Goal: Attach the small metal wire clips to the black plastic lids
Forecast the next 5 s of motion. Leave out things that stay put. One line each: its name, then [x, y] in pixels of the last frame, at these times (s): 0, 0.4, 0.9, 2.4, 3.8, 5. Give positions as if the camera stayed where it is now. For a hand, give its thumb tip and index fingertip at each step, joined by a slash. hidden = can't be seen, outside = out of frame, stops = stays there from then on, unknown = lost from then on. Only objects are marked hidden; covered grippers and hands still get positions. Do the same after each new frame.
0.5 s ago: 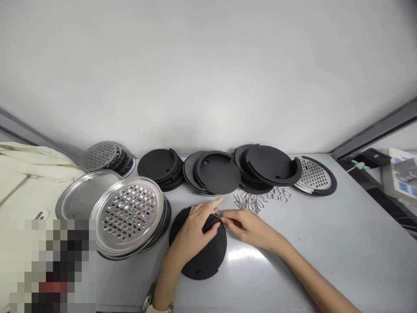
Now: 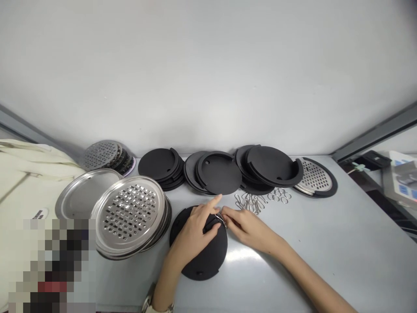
round black plastic lid: [199, 243] [199, 243] [199, 243] [198, 244] [206, 247] [206, 249]
left hand: [216, 224]/[221, 197] [216, 225]/[219, 195] [214, 225]/[209, 226] [215, 224]/[211, 227] [219, 226]/[216, 226] [219, 228]/[216, 228]
right hand: [228, 219]/[231, 227] [225, 219]/[226, 223] [223, 218]/[226, 223] [226, 221]/[223, 223] [228, 218]/[233, 225] [227, 220]/[233, 225]

